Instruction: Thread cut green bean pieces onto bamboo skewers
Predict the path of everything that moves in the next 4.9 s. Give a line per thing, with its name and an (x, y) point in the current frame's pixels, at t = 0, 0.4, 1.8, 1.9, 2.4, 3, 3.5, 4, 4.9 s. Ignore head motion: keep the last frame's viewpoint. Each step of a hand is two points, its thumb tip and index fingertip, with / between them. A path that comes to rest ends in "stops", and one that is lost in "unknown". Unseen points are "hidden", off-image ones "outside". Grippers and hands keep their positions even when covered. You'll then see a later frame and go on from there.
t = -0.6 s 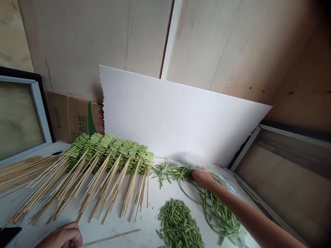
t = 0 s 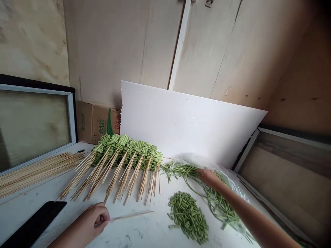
long green bean: hidden hidden (123, 185) (116, 198) (119, 218) outside outside outside outside

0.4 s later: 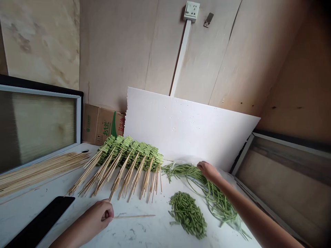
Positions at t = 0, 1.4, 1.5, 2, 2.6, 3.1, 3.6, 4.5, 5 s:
long green bean: hidden (135, 176) (129, 187) (129, 207) outside outside outside outside (111, 246)
left hand: (111, 218)/(110, 221) (124, 211)/(122, 182) (123, 209)/(128, 193) (94, 204)/(108, 198) outside outside outside outside (148, 247)/(154, 233)
right hand: (199, 167)/(198, 169) (162, 166)/(156, 162) (145, 184)/(136, 181) (164, 226)/(160, 218) outside/(152, 237) outside/(162, 242) outside outside outside

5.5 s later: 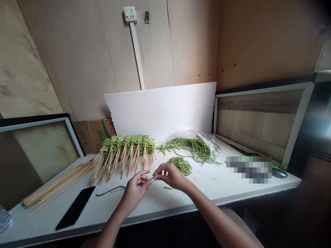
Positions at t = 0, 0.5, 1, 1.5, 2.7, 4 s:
left hand: (151, 180)/(151, 172) (152, 181)/(153, 183) (150, 184)/(151, 192) (148, 180)/(154, 179) (153, 182)/(153, 190) (152, 182)/(153, 175)
right hand: (153, 178)/(153, 177) (152, 181)/(153, 180) (152, 190)/(152, 190) (163, 180)/(167, 185) (156, 180)/(152, 183) (153, 180)/(152, 181)

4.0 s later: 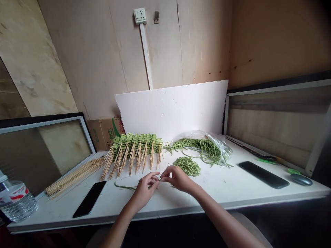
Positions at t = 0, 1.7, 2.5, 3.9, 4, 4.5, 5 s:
long green bean: (132, 188) (135, 187) (136, 187) (148, 183) stops
left hand: (160, 180)/(161, 174) (156, 179)/(161, 174) (157, 183)/(160, 189) (158, 180)/(160, 178) (158, 179)/(160, 179) (157, 184)/(160, 190) (158, 181)/(161, 181)

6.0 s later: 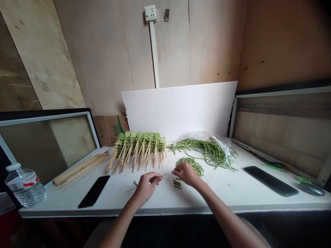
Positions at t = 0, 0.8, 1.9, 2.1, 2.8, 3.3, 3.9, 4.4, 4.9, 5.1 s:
long green bean: (153, 180) (155, 181) (160, 182) (162, 181) (161, 179) (159, 177) (161, 180) (161, 177) (163, 177) (162, 180)
left hand: (162, 176)/(164, 178) (162, 178)/(164, 172) (158, 181)/(164, 186) (158, 180)/(165, 185) (158, 179)/(163, 184) (163, 176)/(163, 173) (167, 181)/(163, 171) (162, 176)/(164, 176) (159, 179)/(165, 183) (161, 178)/(165, 183)

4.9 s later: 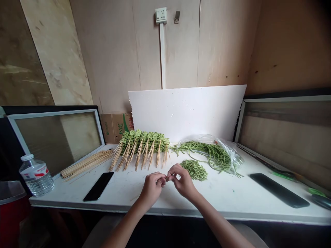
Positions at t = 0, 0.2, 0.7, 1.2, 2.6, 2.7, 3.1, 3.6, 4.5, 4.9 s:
left hand: (163, 179)/(168, 184) (164, 178)/(169, 184) (159, 174)/(163, 177) (162, 177)/(165, 170) (163, 175)/(163, 178) (164, 176)/(164, 179) (166, 179)/(166, 178) (169, 181)/(167, 175) (165, 175)/(167, 176) (164, 176)/(166, 184)
right hand: (169, 174)/(168, 179) (166, 177)/(167, 180) (179, 171)/(180, 174) (168, 176)/(167, 174) (174, 173)/(177, 176) (176, 175)/(179, 179) (180, 163)/(180, 172) (168, 178)/(168, 178) (166, 175)/(167, 175) (165, 178)/(166, 181)

